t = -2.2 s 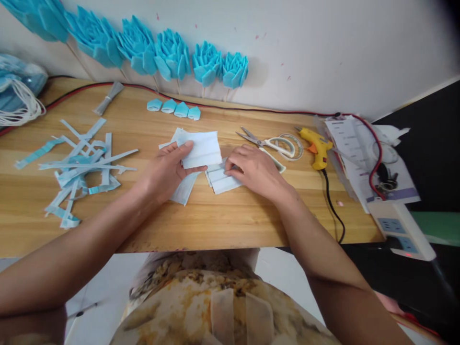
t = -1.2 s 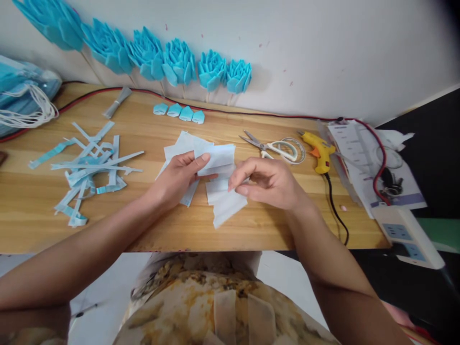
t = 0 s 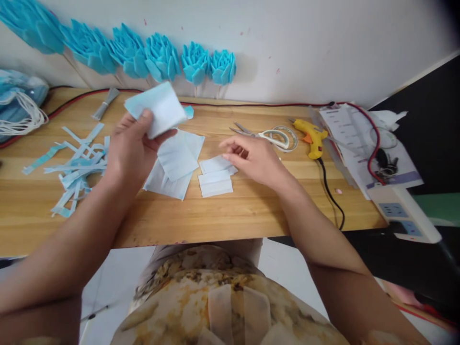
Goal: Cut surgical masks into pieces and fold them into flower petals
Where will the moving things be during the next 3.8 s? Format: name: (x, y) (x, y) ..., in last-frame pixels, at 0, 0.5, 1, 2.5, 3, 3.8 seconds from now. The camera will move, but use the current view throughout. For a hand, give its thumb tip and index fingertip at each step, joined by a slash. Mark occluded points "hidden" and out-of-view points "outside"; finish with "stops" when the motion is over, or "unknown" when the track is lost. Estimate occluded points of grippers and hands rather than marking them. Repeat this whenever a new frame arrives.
stack of pale blue mask pieces: (158, 108) (183, 118) (198, 131) (186, 125) (192, 131) (212, 148)
small pale blue mask piece: (216, 185) (215, 185) (209, 169) hidden hidden hidden
left hand: (163, 116)/(161, 111) (181, 111)/(180, 110) (192, 125)/(198, 130) (183, 121)/(184, 122) (189, 126)/(191, 127) (215, 147)/(216, 152)
right hand: (225, 157)/(218, 151) (224, 172)/(226, 174) (224, 153)/(219, 141) (228, 157)/(229, 158) (232, 156)/(234, 157) (218, 147)/(218, 149)

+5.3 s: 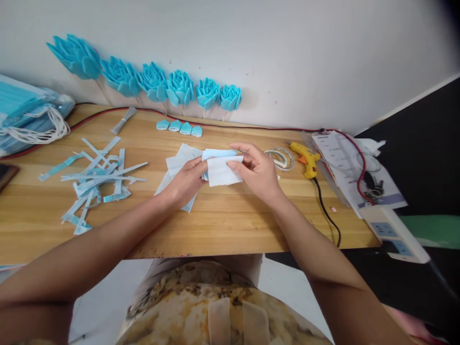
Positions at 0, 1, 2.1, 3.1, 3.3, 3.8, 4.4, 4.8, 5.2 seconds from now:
stack of pale blue mask pieces: (221, 165) (235, 158) (226, 170) (237, 148) (227, 157) (217, 163) (235, 179) (224, 174) (220, 177)
left hand: (220, 158)/(226, 161) (211, 152)/(215, 144) (217, 172)/(219, 169) (190, 135)/(210, 140) (217, 157)/(219, 157) (217, 159)/(213, 158) (191, 135)/(195, 138) (192, 141)/(196, 140) (186, 132)/(188, 132)
right hand: (228, 163)/(226, 148) (234, 156)/(237, 156) (223, 173)/(219, 168) (234, 149)/(233, 150) (228, 153)/(227, 153) (226, 161)/(226, 157) (239, 170)/(241, 171) (229, 170)/(229, 172) (228, 170)/(226, 167)

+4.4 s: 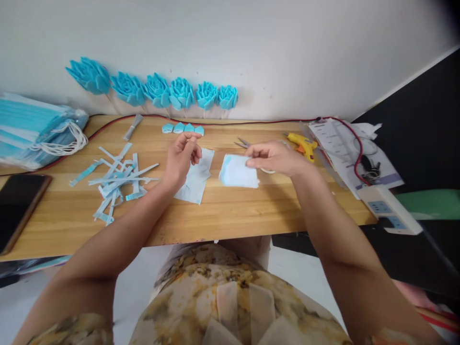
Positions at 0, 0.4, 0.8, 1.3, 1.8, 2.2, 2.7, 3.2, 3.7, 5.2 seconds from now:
stack of pale blue mask pieces: (239, 171) (228, 168) (224, 171) stops
blue and white mask square: (198, 169) (198, 169) (198, 169) (198, 169) (190, 164) (194, 153) (189, 137) (190, 151) (200, 156) (206, 156)
left hand: (197, 136)/(200, 139) (198, 141)/(201, 140) (191, 134)/(193, 134) (197, 152)/(201, 153) (170, 153)/(176, 163) (176, 164)/(201, 173) (183, 130)/(193, 128) (188, 140)/(196, 142) (207, 157)/(208, 161) (204, 154)/(210, 159)
right hand: (241, 163)/(243, 164) (233, 164)/(233, 166) (231, 164)/(229, 162) (207, 164)/(212, 163) (198, 157)/(200, 158) (200, 138)/(206, 138) (220, 131)/(213, 123) (209, 163)/(208, 168) (212, 154)/(207, 158) (212, 154)/(210, 134)

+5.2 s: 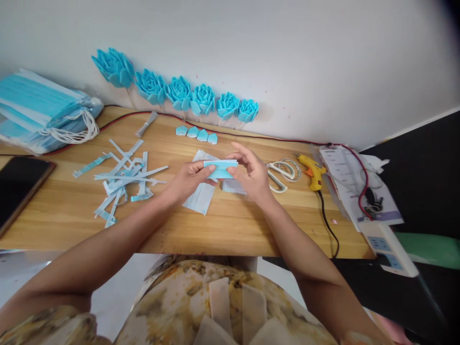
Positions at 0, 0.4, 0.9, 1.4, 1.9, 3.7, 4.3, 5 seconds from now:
blue and white mask square: (221, 170) (221, 172) (223, 173) (220, 176) (221, 170) (221, 177) (224, 184) (225, 182)
left hand: (220, 167)/(223, 171) (222, 171)/(224, 174) (223, 173)/(223, 179) (220, 170)/(220, 171) (217, 164)/(213, 168) (220, 173)/(214, 181) (223, 180)/(222, 183) (224, 183)/(217, 188)
right hand: (227, 168)/(228, 147) (228, 164)/(226, 166) (229, 164)/(227, 167) (224, 167)/(223, 172) (228, 170)/(228, 161) (245, 216)/(250, 213) (223, 171)/(223, 176) (226, 170)/(226, 174)

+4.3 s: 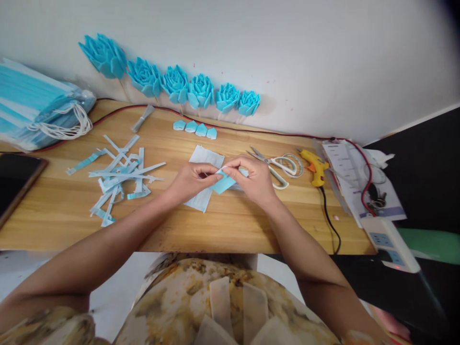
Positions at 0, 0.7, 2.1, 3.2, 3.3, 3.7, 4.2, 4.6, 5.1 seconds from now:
blue and white mask square: (224, 180) (225, 179) (216, 160) (218, 165) (219, 164) (222, 166) (220, 165) (223, 167) (224, 172)
left hand: (223, 177)/(222, 180) (224, 179)/(217, 185) (218, 160)/(214, 164) (221, 166)/(223, 162) (221, 166)/(222, 164) (222, 167)/(222, 169) (218, 163)/(219, 165) (224, 170)/(225, 171) (224, 171)/(226, 171)
right hand: (222, 167)/(222, 173) (225, 166)/(226, 171) (224, 173)/(221, 149) (226, 166)/(226, 167) (219, 168)/(227, 168) (227, 163)/(234, 174) (230, 162)/(228, 173) (222, 165)/(228, 171) (232, 161)/(234, 176)

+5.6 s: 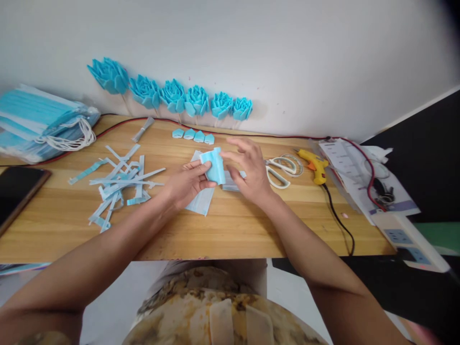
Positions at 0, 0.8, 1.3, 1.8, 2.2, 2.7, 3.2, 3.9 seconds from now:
blue and white mask square: (213, 166) (222, 168) (218, 169) (218, 168) (217, 168) (218, 168) (216, 168) (222, 171)
left hand: (215, 163)/(217, 164) (202, 150)/(214, 158) (221, 166)/(214, 170) (221, 166)/(211, 175) (220, 164)/(208, 173) (219, 165)/(213, 169) (218, 162)/(212, 167) (226, 170)/(221, 170)
right hand: (231, 164)/(216, 155) (225, 167)/(229, 168) (222, 168)/(225, 170) (215, 173)/(218, 167) (223, 161)/(234, 177) (218, 167)/(225, 170) (222, 163)/(233, 174) (221, 165)/(228, 171)

